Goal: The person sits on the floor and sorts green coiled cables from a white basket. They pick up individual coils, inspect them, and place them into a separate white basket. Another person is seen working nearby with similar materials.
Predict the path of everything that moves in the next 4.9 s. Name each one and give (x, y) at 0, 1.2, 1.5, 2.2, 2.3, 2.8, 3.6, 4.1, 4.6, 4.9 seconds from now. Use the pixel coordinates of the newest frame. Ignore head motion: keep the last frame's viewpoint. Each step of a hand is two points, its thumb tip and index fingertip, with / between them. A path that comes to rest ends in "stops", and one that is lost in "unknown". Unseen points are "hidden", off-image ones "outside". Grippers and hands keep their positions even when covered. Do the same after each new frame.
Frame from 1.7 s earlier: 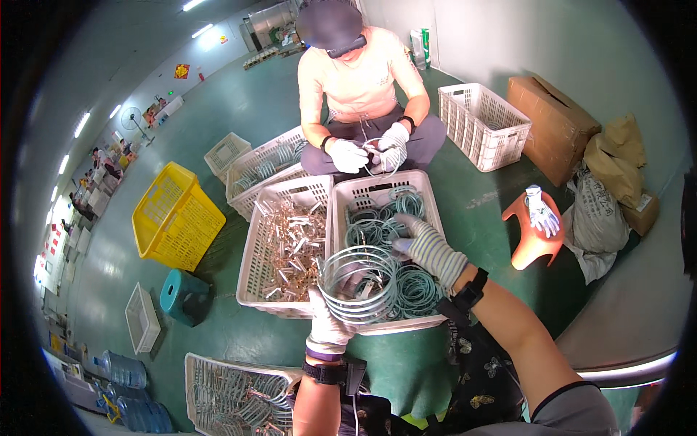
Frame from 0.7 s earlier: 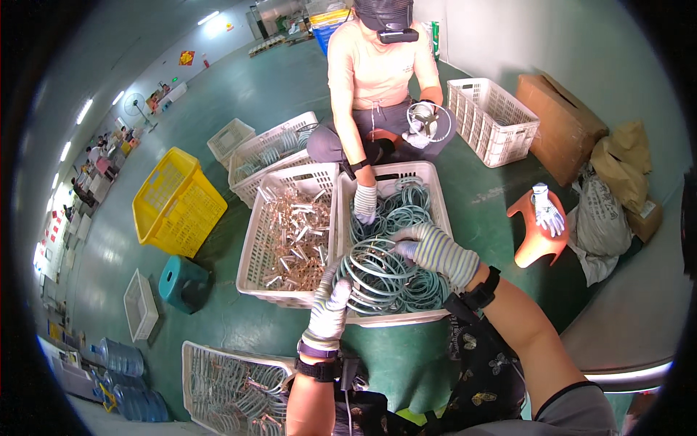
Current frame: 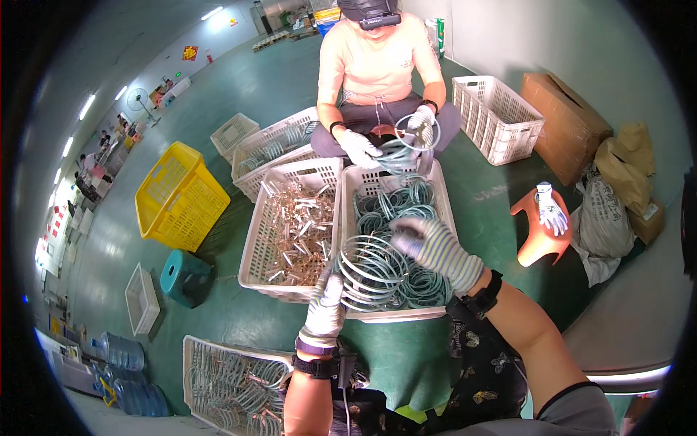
assembled rack of green rings: (372, 272) (239, 409) (263, 406) stops
wavy metal bracket with pronged base: hidden hidden hidden hidden hidden (376, 252) (384, 276) (379, 215) (355, 248) (338, 265)
left hand: (332, 277)/(345, 257) (228, 417)/(238, 403) (255, 407)/(263, 404) (342, 322)/(337, 280) (377, 293)/(376, 259) (277, 275)/(287, 263) (281, 274)/(290, 262) (342, 269)/(340, 259) (340, 270)/(322, 249) (326, 279)/(306, 252)
right hand: (396, 241)/(391, 226) (408, 275)/(402, 272) (412, 279)/(405, 275) (421, 252)/(420, 250) (420, 253)/(419, 251) (399, 246)/(397, 241) (393, 273)/(394, 266) (390, 238)/(392, 239) (367, 283)/(361, 280) (433, 290)/(433, 275)

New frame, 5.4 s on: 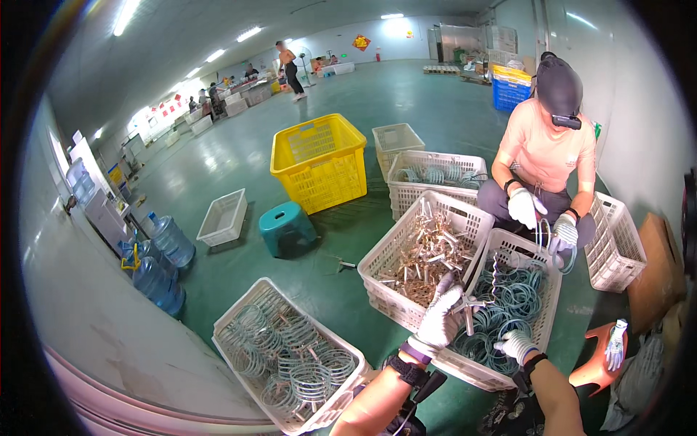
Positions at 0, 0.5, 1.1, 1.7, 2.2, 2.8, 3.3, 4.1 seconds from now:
wavy metal bracket with pronged base: (475, 300) (487, 305) (492, 295) (494, 307) (506, 318) (498, 318) (491, 334) (483, 339)
left hand: (454, 292)/(454, 275) (469, 292)/(473, 274) (472, 286)/(477, 280) (489, 302)/(496, 282) (501, 313)/(504, 288) (500, 310)/(512, 301) (496, 318)/(512, 317) (496, 320)/(509, 321)
right hand: (496, 347)/(501, 341) (516, 321)/(516, 321) (525, 307)/(525, 304) (520, 301)/(516, 301) (533, 306)/(526, 309) (519, 305)/(519, 302) (501, 323)/(495, 329) (500, 334)/(491, 336)

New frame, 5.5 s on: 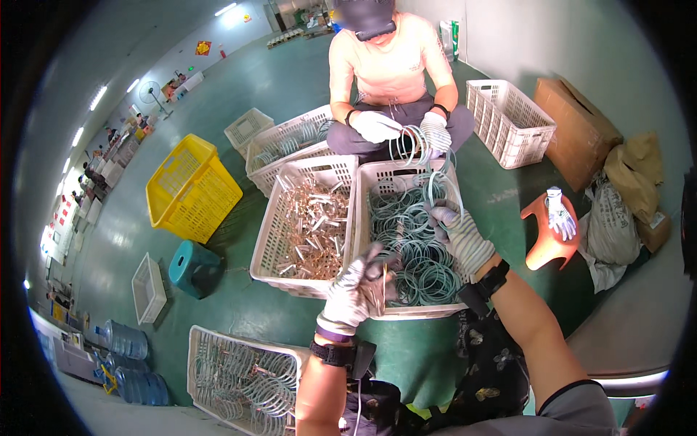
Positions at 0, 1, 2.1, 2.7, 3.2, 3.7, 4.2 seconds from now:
wavy metal bracket with pronged base: (381, 281) (386, 284) (382, 278) (372, 272) (369, 272) (371, 271) (392, 265)
pale green ring: (444, 197) (403, 246) (383, 272) (365, 266) (364, 265) (361, 263) (383, 255)
pale green ring: hidden hidden hidden hidden hidden (419, 259) (425, 242)
left hand: (355, 258)/(377, 247) (350, 256)/(392, 250) (362, 275)/(359, 245) (348, 263)/(343, 246) (342, 260)/(340, 245) (336, 256)/(352, 246) (356, 247)/(377, 239)
right hand: (434, 214)/(428, 210) (406, 242)/(396, 233) (399, 252)/(389, 263) (401, 250)/(399, 259) (433, 284)/(432, 282) (418, 265)/(416, 262) (430, 249)/(420, 249)

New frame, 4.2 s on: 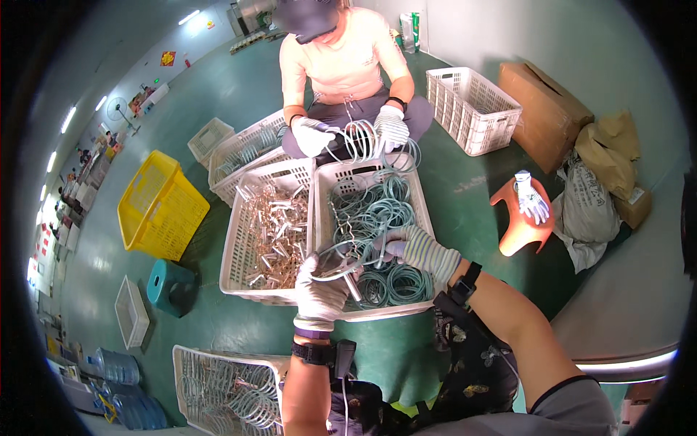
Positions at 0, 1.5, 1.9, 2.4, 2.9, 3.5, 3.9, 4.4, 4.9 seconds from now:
wavy metal bracket with pronged base: (348, 269) (314, 275) (312, 273) (344, 283) (337, 289) (331, 295) (331, 293) (329, 281) (318, 275)
pale green ring: (338, 261) (304, 273) (306, 271) (346, 281) (342, 284) (339, 289) (338, 286) (329, 276) (309, 276)
pale green ring: (383, 242) (358, 229) (355, 239) (350, 246) (346, 264) (343, 274) (341, 272) (330, 265) (311, 261)
left hand: (309, 254)/(331, 244) (247, 280)/(286, 248) (248, 278)/(285, 249) (300, 267)/(333, 252) (303, 266)/(325, 255) (318, 277)/(323, 258) (306, 273)/(326, 259) (289, 263)/(308, 249) (266, 271)/(288, 252)
right hand: (389, 249)/(378, 249) (356, 238)/(345, 226) (361, 237)/(350, 218) (359, 245)/(347, 239) (359, 249)/(355, 246) (354, 262)/(351, 259) (349, 260)/(345, 264) (351, 256)/(345, 253) (352, 269)/(356, 274)

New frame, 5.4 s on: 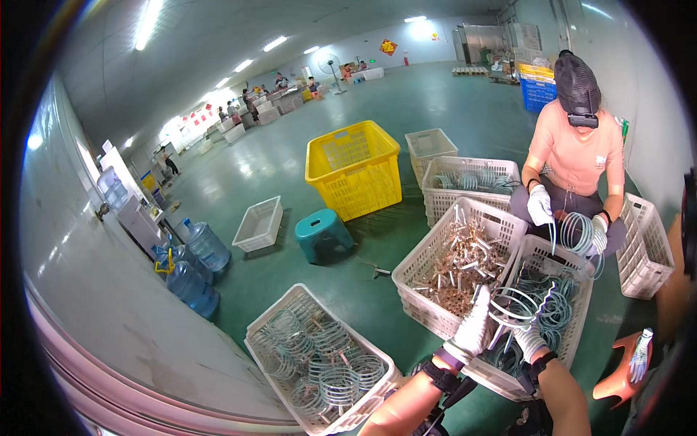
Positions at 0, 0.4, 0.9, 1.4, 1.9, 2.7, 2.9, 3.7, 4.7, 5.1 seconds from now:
wavy metal bracket with pronged base: (511, 318) (520, 319) (517, 329) (517, 346) (514, 347) (513, 341) (511, 332) (506, 323) stops
pale green ring: (510, 313) (517, 316) (520, 324) (523, 346) (520, 347) (514, 341) (510, 329) (503, 323) (510, 324) (510, 324)
pale green ring: (515, 303) (524, 305) (529, 317) (532, 338) (528, 340) (521, 333) (516, 320) (510, 313) (517, 314) (517, 314)
pale green ring: hidden (570, 316) (558, 312) (534, 328) (530, 332) (528, 326) (522, 312) (517, 304) (523, 306) (523, 306)
left hand: (482, 288)/(506, 291) (488, 292)/(506, 284) (503, 303)/(510, 292) (520, 314)/(529, 315) (518, 321)/(524, 318) (504, 308)/(516, 312) (495, 300)/(509, 301) (486, 299)/(500, 293) (492, 298)/(511, 296) (490, 299)/(508, 298)
right hand: (516, 312)/(509, 310) (570, 309)/(570, 303) (564, 312)/(563, 298) (547, 322)/(544, 314) (540, 324)/(534, 321) (545, 324)/(539, 322) (548, 316)/(543, 320) (523, 365)/(526, 361) (550, 328)/(550, 322) (544, 339)/(542, 329)

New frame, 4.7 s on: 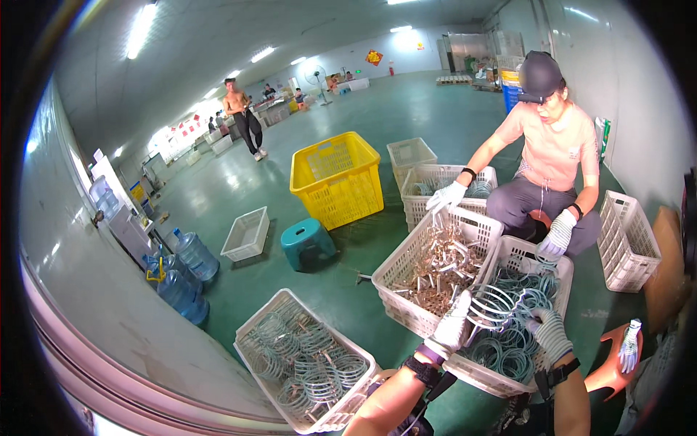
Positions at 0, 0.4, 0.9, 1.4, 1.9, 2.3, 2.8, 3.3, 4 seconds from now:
wavy metal bracket with pronged base: (487, 317) (484, 318) (487, 321) (478, 318) (425, 220) (412, 170) (418, 166) (412, 167) (437, 152)
pale green ring: (485, 316) (485, 316) (485, 320) (470, 321) (416, 234) (401, 197) (409, 194) (402, 202) (426, 186)
pale green ring: (491, 306) (491, 307) (492, 309) (477, 314) (427, 230) (414, 192) (423, 187) (416, 194) (441, 180)
pale green ring: (497, 299) (497, 298) (497, 300) (484, 306) (439, 224) (428, 186) (436, 181) (430, 187) (455, 173)
left hand: (465, 292)/(485, 290) (463, 292)/(482, 292) (466, 294)/(486, 298) (449, 296)/(468, 296) (427, 199)/(384, 184) (421, 145)/(365, 133) (430, 138)/(372, 129) (421, 142)/(360, 132) (451, 129)/(379, 119)
right hand: (530, 321)/(529, 316) (524, 332)/(522, 322) (498, 353)/(501, 351) (481, 376)/(493, 371) (496, 386)/(508, 373) (507, 391)/(514, 383) stops

